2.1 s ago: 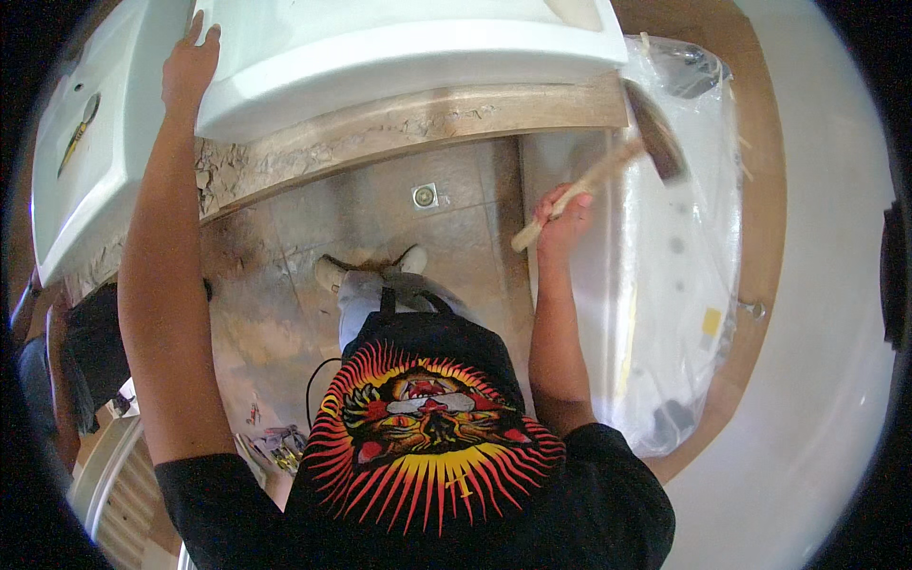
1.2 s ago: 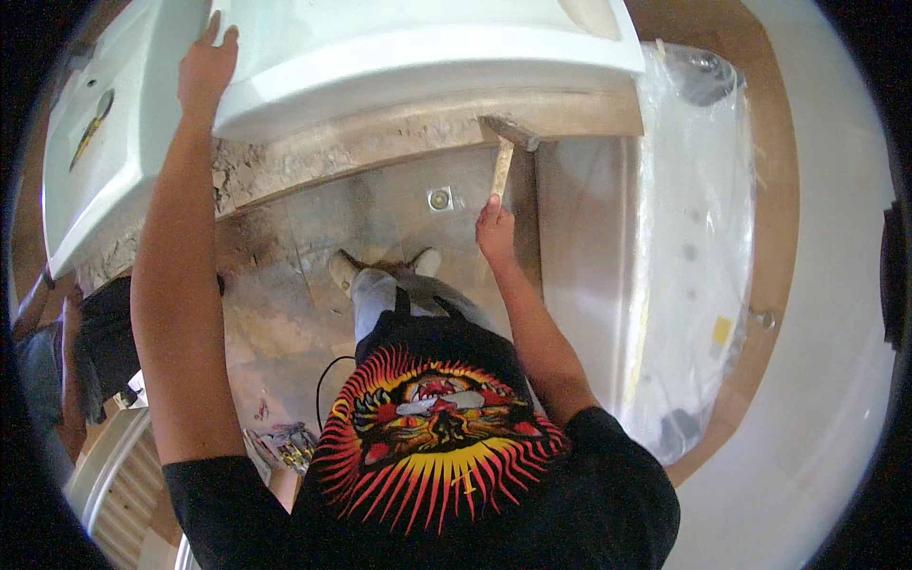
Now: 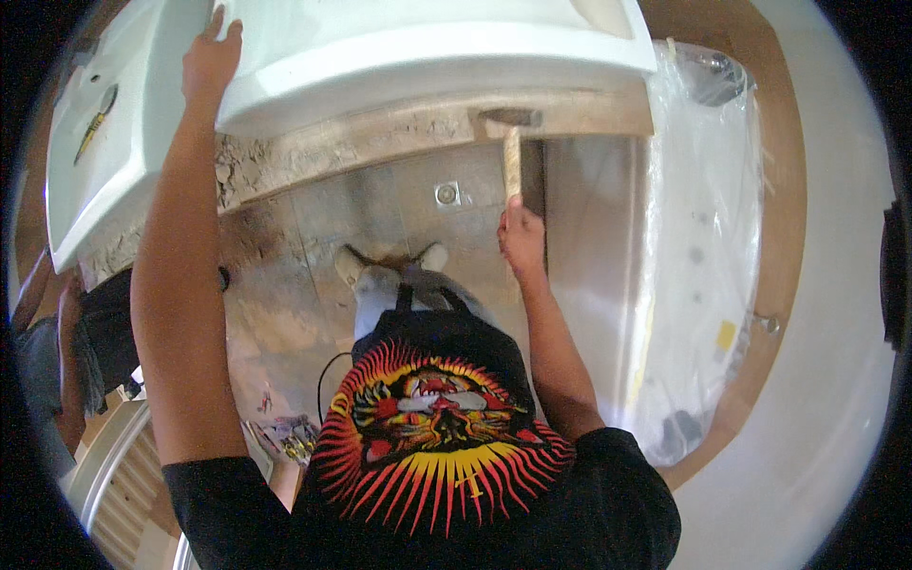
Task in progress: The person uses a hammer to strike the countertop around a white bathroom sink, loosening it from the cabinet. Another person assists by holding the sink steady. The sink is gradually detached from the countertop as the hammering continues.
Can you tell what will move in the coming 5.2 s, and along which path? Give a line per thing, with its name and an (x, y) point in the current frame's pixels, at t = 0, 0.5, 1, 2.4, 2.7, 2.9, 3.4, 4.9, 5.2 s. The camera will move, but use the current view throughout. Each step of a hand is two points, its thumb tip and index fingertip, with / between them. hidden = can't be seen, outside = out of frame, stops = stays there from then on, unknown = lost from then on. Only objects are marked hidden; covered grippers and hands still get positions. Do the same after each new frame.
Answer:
hammer with a wooden handle: (513, 165) (527, 165) (526, 183) (505, 188) (517, 252) (519, 268) (538, 254) (444, 234) (406, 260)
left hand: (234, 23)/(218, 8) (238, 24)/(220, 8) (237, 25)/(220, 10) (231, 28)/(216, 14) (228, 30)/(212, 14) (211, 38)/(198, 23) (252, 45)/(247, 33) (466, 233)/(450, 241) (422, 267)/(411, 273)
right hand: (509, 195)/(501, 224) (523, 201)/(509, 224) (519, 219)/(503, 246) (500, 220)/(494, 243) (507, 280)/(515, 292) (506, 295)/(511, 306) (525, 269)/(528, 278) (670, 176)/(666, 186) (624, 178)/(652, 161)

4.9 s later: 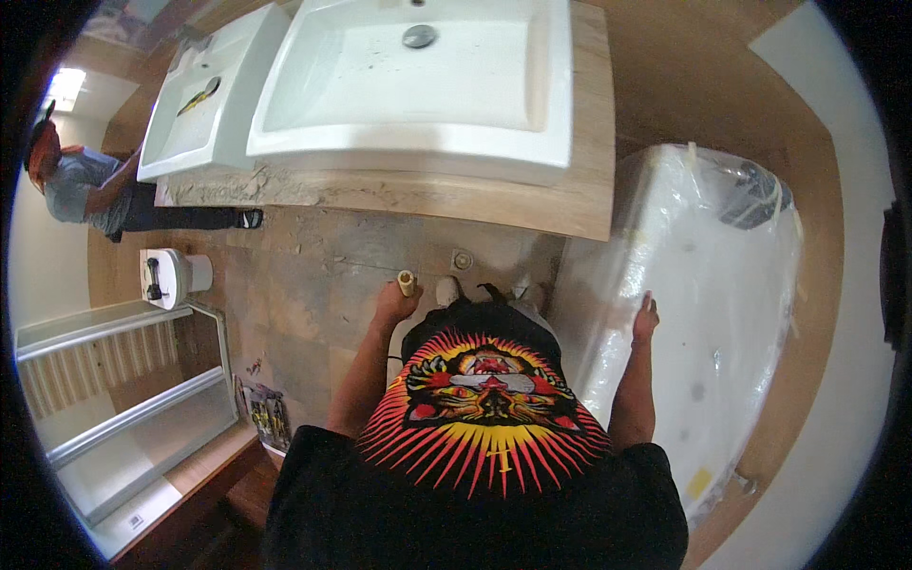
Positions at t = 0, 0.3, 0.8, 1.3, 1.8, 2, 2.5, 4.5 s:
hammer with a wooden handle: (406, 282) (379, 294) (348, 331) (359, 319) (467, 317) (470, 307) (507, 307) (464, 284)
left hand: (422, 288)/(412, 290) (388, 304)/(381, 306) (364, 338)/(362, 344) (371, 324)/(366, 329) (458, 318)/(459, 312) (478, 329)/(480, 323) (505, 306)/(507, 302) (418, 198)/(427, 185)
right hand: (648, 293)/(650, 305) (591, 283)/(632, 273) (551, 266)/(581, 219) (550, 266)/(587, 225) (464, 331)/(480, 312) (480, 342)/(497, 338) (516, 330)/(529, 326) (458, 304)/(477, 299)

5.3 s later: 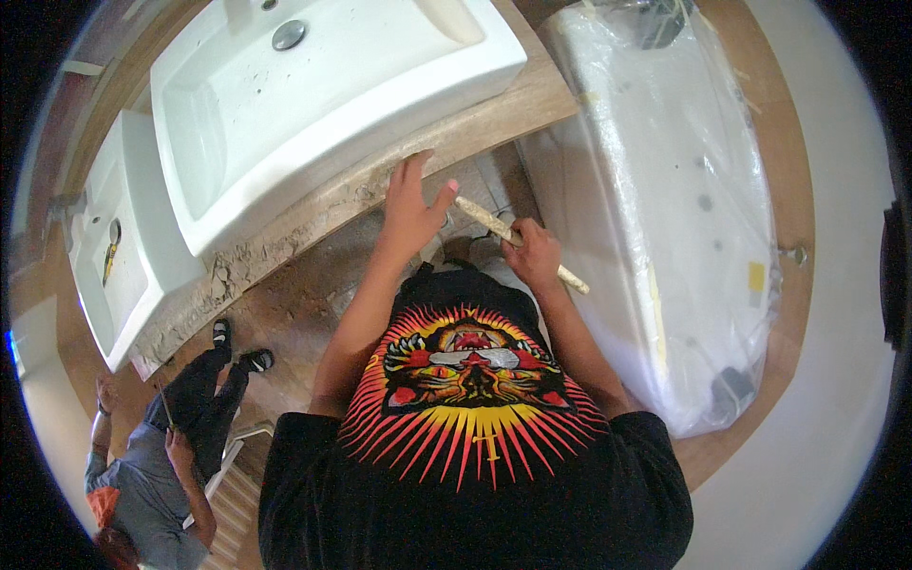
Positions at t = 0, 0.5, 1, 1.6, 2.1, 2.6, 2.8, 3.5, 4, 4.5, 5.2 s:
hammer with a wooden handle: (493, 224) (495, 205) (471, 196) (478, 198) (486, 189) (492, 176) (472, 188) (466, 184) (474, 187) (478, 195) (483, 198)
left hand: (458, 199)/(438, 157) (351, 127)/(333, 98) (420, 107)/(387, 62) (421, 109)/(380, 71) (396, 84)/(379, 71) (386, 78)/(375, 71) (388, 74)/(378, 67) (382, 78)/(378, 74) stops
right hand: (504, 242)/(516, 229) (488, 231)/(505, 238) (462, 220)/(473, 226) (468, 215)/(476, 218) (479, 203)/(481, 221) (488, 197)/(487, 221) (473, 199)/(480, 223) (465, 196)/(471, 224) (475, 205)/(482, 233) (486, 232)/(486, 252) (489, 228)/(497, 250)

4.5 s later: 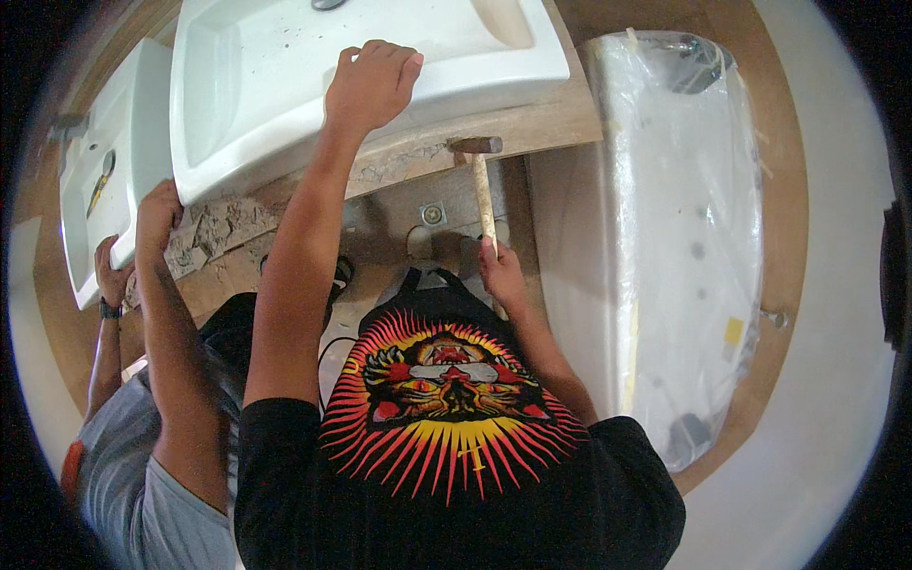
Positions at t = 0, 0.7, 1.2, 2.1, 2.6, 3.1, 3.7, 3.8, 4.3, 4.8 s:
hammer with a wooden handle: (484, 199) (487, 203) (516, 197) (504, 193) (509, 196) (621, 215) (558, 183) (615, 198) (532, 182) (548, 194)
right hand: (484, 239)/(480, 258) (487, 235)/(490, 258) (505, 230)/(500, 246) (505, 229)/(504, 250) (508, 225)/(507, 246) (569, 234)/(546, 233) (552, 229)/(540, 245) (576, 228)/(556, 231) (534, 217)/(526, 241) (541, 222)/(533, 242)

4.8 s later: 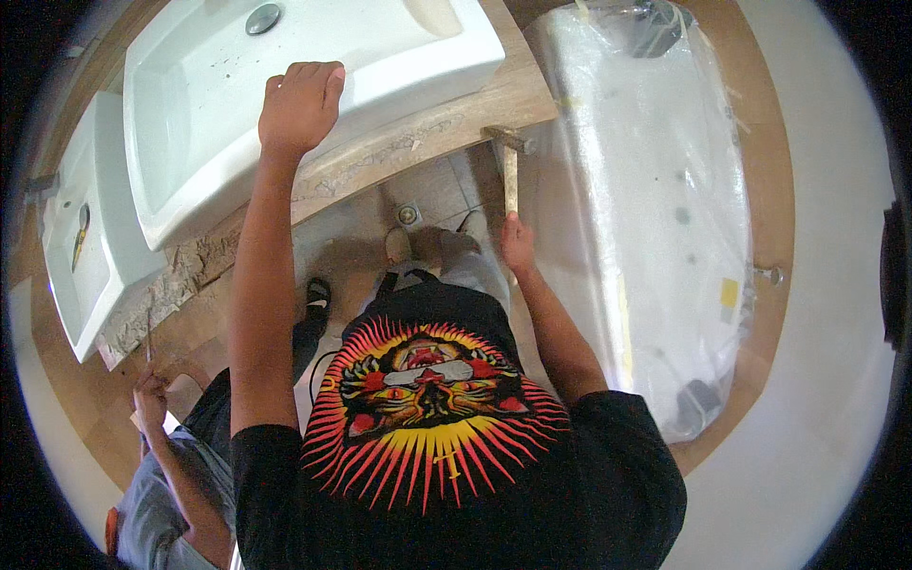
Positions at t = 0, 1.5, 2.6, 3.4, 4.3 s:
hammer with a wooden handle: (512, 182) (507, 189) (576, 153) (650, 143) (542, 159)
right hand: (508, 212)/(504, 234) (501, 213)/(498, 236) (575, 183)/(555, 204) (602, 178)/(579, 189) (548, 184)/(532, 199)

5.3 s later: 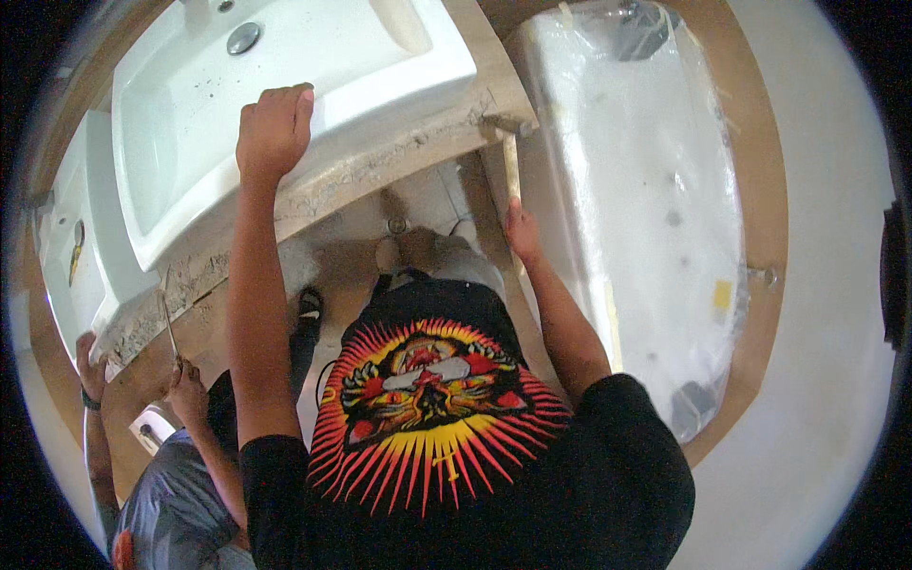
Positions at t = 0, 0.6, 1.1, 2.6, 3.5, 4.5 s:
hammer with a wooden handle: (512, 171) (518, 153) (531, 96) (544, 23) outside (488, 60)
left hand: (305, 102)/(304, 97) (283, 98)/(282, 98) (423, 82)/(399, 44) (442, 101)/(401, 35) stops
right hand: (511, 201)/(508, 228) (524, 160)/(519, 182) (543, 133)/(534, 165) (559, 60)/(548, 97) outside (492, 72)/(497, 99)

